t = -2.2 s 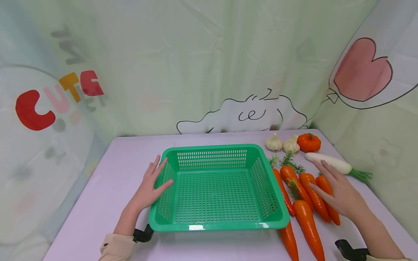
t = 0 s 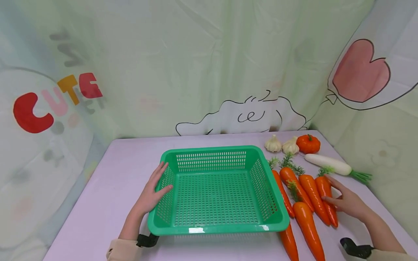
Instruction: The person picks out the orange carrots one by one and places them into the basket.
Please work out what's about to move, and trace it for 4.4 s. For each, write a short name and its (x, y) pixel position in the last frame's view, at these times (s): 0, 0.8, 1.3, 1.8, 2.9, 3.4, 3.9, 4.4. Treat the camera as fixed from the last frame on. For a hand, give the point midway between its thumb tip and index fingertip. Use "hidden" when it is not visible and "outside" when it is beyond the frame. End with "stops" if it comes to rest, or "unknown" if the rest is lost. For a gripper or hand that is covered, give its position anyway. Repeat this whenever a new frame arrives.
orange carrot: (327, 199) (328, 198) (322, 192) (312, 184) (266, 174) (249, 172) (231, 178) (216, 176)
right hand: (331, 186) (335, 185) (329, 178) (319, 169) (273, 157) (256, 157) (237, 163) (222, 164)

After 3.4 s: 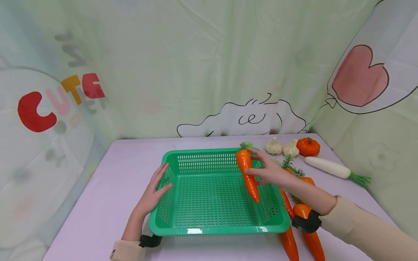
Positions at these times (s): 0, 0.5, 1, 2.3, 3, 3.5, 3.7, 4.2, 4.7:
orange carrot: (248, 174) (231, 179) (216, 178) (193, 190) (188, 195) (179, 199) stops
right hand: (256, 159) (237, 164) (222, 165) (198, 179) (194, 184) (190, 186) (190, 186) (191, 184) (201, 182)

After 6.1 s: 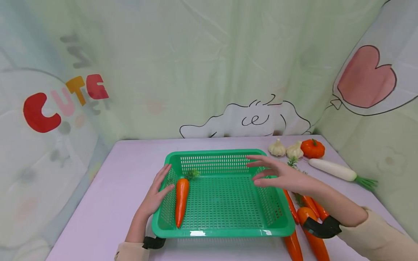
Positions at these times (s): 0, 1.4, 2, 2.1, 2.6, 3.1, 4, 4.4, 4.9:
right hand: (260, 168) (316, 172) (322, 177) (323, 178) (324, 181) (324, 187) (321, 190) (323, 187) (325, 182)

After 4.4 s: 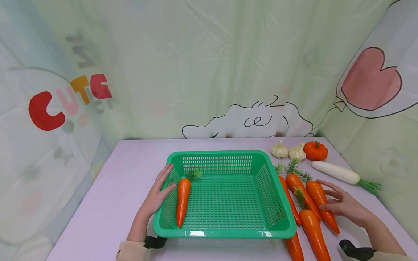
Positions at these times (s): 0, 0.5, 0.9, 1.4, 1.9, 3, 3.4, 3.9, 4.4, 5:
orange carrot: (322, 204) (321, 200) (320, 197) (318, 194) (310, 189) (271, 179) (257, 179) (237, 178) (222, 182) (209, 190)
right hand: (326, 189) (328, 185) (328, 182) (326, 178) (318, 172) (278, 164) (263, 164) (243, 166) (227, 172) (213, 182)

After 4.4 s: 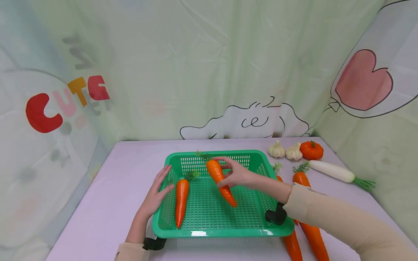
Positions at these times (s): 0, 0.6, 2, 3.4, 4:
orange carrot: (221, 182) (208, 191) (197, 201) stops
right hand: (225, 172) (212, 182) (205, 190) (221, 172) (253, 167)

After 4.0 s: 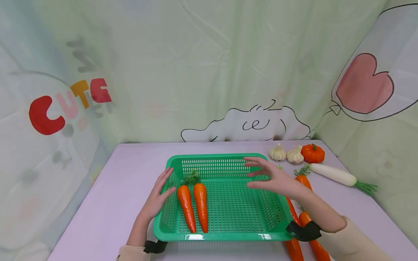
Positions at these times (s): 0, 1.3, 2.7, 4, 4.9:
orange carrot: (314, 238) (314, 238) (318, 232) (321, 231) (323, 230)
right hand: (255, 170) (307, 172) (314, 183) (315, 190) (315, 180)

